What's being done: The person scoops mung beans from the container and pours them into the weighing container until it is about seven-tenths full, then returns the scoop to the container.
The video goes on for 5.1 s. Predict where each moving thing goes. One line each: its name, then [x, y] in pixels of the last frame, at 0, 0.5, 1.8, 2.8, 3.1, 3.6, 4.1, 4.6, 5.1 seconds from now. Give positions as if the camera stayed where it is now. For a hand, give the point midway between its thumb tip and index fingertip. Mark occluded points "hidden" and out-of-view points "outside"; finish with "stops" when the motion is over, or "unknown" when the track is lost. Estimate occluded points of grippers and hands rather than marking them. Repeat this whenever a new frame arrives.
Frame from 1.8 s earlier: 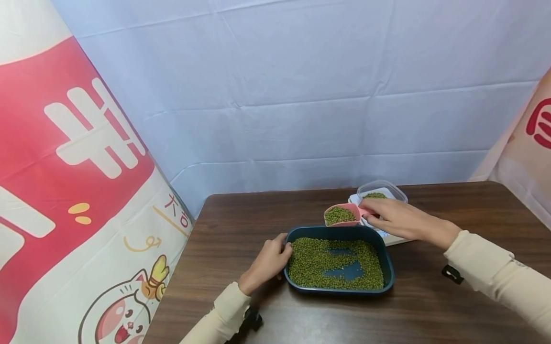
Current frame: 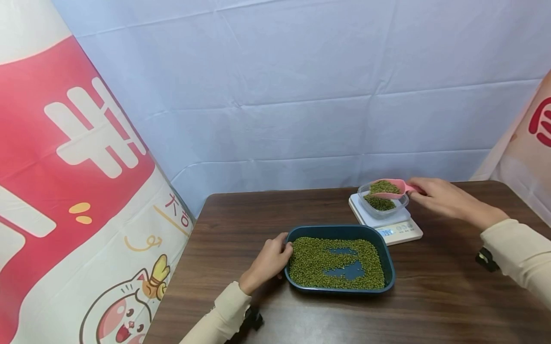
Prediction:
pink plastic scoop: [389, 189] [395, 191] [400, 192] stops
right hand: [413, 193] [417, 193] [421, 193] stops

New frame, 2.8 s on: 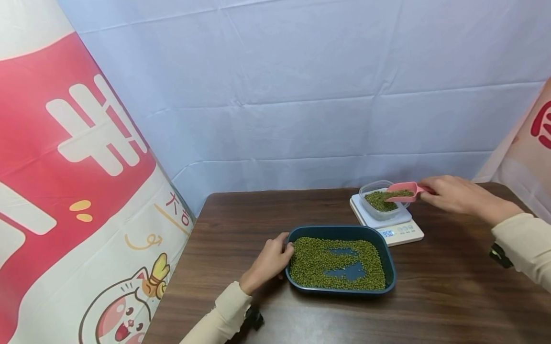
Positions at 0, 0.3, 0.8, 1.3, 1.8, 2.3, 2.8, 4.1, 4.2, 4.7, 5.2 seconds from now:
pink plastic scoop: [404, 192] [404, 192] [404, 192] [404, 193] [404, 193] [403, 193] [392, 197] [367, 227] [366, 228] [361, 234] [362, 237]
right hand: [425, 193] [426, 191] [425, 191] [425, 194] [426, 194] [425, 195] [414, 196] [385, 225] [385, 227] [383, 232] [380, 235]

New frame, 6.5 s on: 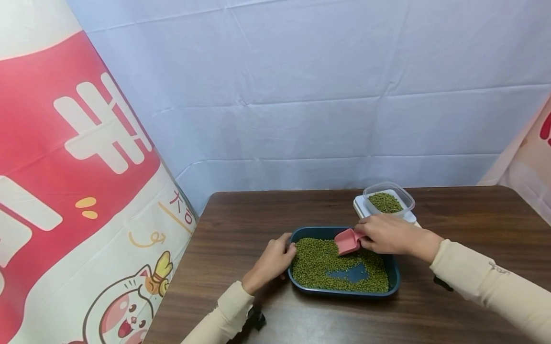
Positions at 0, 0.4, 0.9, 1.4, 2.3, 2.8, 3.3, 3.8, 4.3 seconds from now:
pink plastic scoop: [349, 242] [344, 242] [337, 242] [331, 243] [321, 246] [313, 248] stops
right hand: [367, 240] [362, 240] [357, 240] [351, 240] [342, 243] [331, 247] stops

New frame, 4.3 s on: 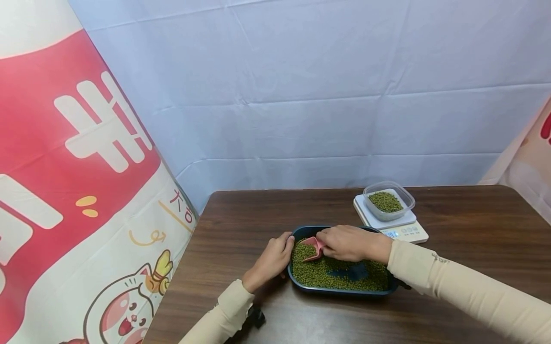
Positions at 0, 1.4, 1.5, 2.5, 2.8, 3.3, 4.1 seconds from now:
pink plastic scoop: [311, 249] [315, 245] [315, 244] [327, 235] [334, 230] [347, 223] [357, 213]
right hand: [330, 248] [340, 245] [341, 245] [352, 236] [360, 233] [374, 226] [381, 217]

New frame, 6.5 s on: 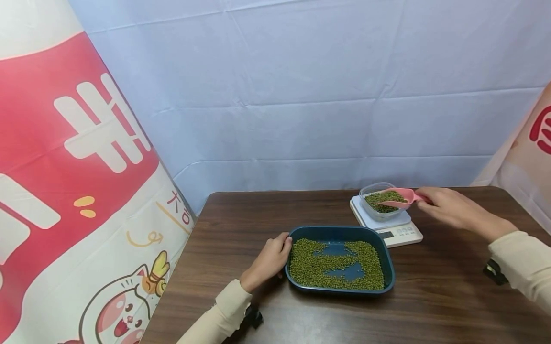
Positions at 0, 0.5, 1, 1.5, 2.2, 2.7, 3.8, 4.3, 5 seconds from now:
pink plastic scoop: [398, 198] [400, 198] [401, 199] [403, 197] [404, 196] [406, 195] [404, 196] [393, 202] [378, 231]
right hand: [420, 200] [422, 201] [424, 203] [427, 202] [426, 198] [427, 196] [426, 197] [417, 206] [393, 228]

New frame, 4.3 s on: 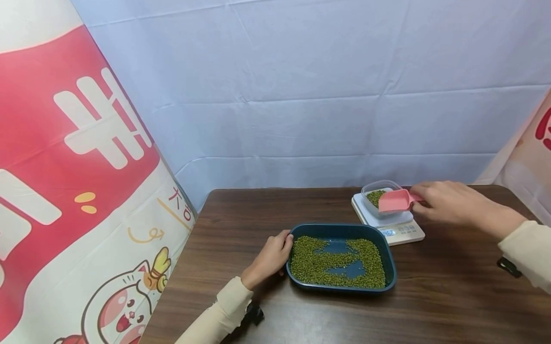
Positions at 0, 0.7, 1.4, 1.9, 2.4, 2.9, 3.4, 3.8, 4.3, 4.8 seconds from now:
pink plastic scoop: [396, 201] [380, 230] [379, 252] [378, 261] [369, 267] [360, 268] [350, 267] [343, 264] [335, 261] [329, 259]
right hand: [420, 205] [395, 227] [392, 246] [387, 254] [384, 261] [374, 262] [362, 261] [355, 259] [349, 257] [343, 255]

